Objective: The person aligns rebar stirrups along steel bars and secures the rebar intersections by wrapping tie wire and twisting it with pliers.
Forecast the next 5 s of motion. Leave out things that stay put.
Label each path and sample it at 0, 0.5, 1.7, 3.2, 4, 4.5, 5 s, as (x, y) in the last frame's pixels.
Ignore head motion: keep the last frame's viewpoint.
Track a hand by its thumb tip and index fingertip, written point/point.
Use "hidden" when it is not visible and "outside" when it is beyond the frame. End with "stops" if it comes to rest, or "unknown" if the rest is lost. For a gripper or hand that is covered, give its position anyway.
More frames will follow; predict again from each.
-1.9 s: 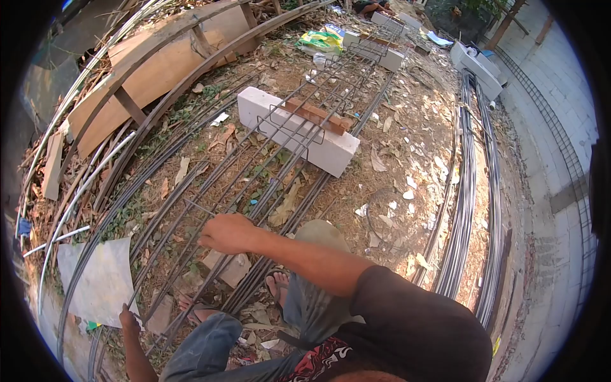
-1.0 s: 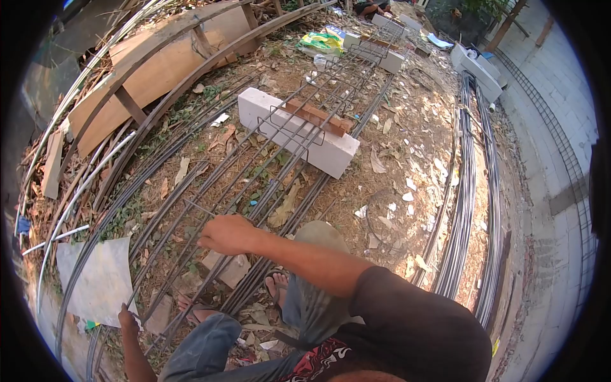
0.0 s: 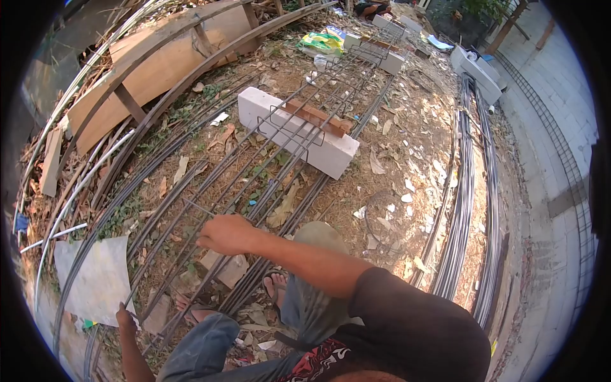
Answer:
steel rebar cage with stirrups: (289, 138) (289, 137) (289, 138) (278, 146) (244, 193) (224, 213) (216, 213)
right hand: (201, 241)/(213, 242) (200, 242)/(213, 243) (201, 243)/(211, 242) (197, 245)/(211, 243) (214, 244)/(227, 247) (211, 242)/(224, 244) (185, 252)/(196, 253)

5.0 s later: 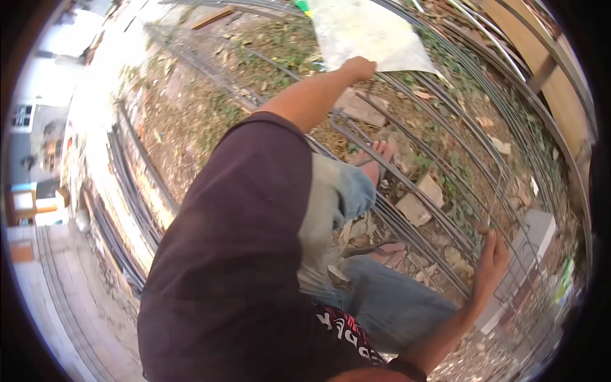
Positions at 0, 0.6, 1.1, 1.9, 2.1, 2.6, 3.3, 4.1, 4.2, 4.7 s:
steel rebar cage with stirrups: (514, 267) (521, 282) (520, 283) (520, 289) stops
left hand: (374, 67)/(365, 71) (370, 54)/(354, 66) (368, 55)/(356, 65) (374, 58)/(354, 67) (376, 62)/(354, 69) stops
right hand: (494, 231)/(483, 232) (504, 215)/(495, 217) (506, 231)/(496, 233) (501, 259)/(490, 259) (499, 260)/(489, 260) (498, 252)/(488, 252) (498, 245)/(488, 246) stops

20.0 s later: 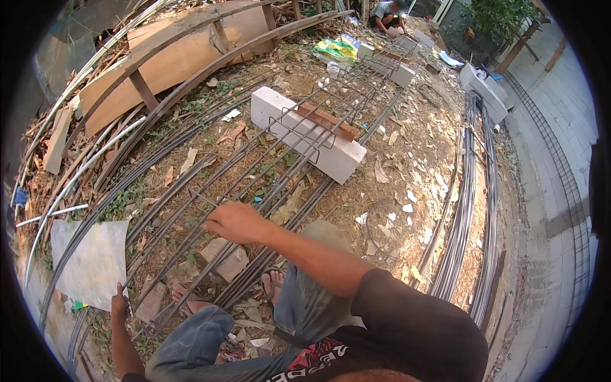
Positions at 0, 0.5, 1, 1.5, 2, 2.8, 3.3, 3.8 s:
steel rebar cage with stirrups: (297, 138) (297, 139) (297, 139) (298, 139) (298, 139) (263, 204) stops
left hand: (117, 281)/(125, 302) (118, 282)/(125, 302) (118, 282)/(126, 301) (118, 282)/(126, 300) (118, 283)/(126, 301) (71, 243)/(73, 248) (141, 292)/(135, 289) (136, 358)/(124, 350)
right hand: (208, 227)/(216, 229) (208, 227)/(216, 228) (208, 227)/(217, 230) (207, 227)/(218, 230) (208, 227)/(217, 229) (205, 210)/(210, 214) (200, 292)/(203, 287) (168, 318)/(165, 305)

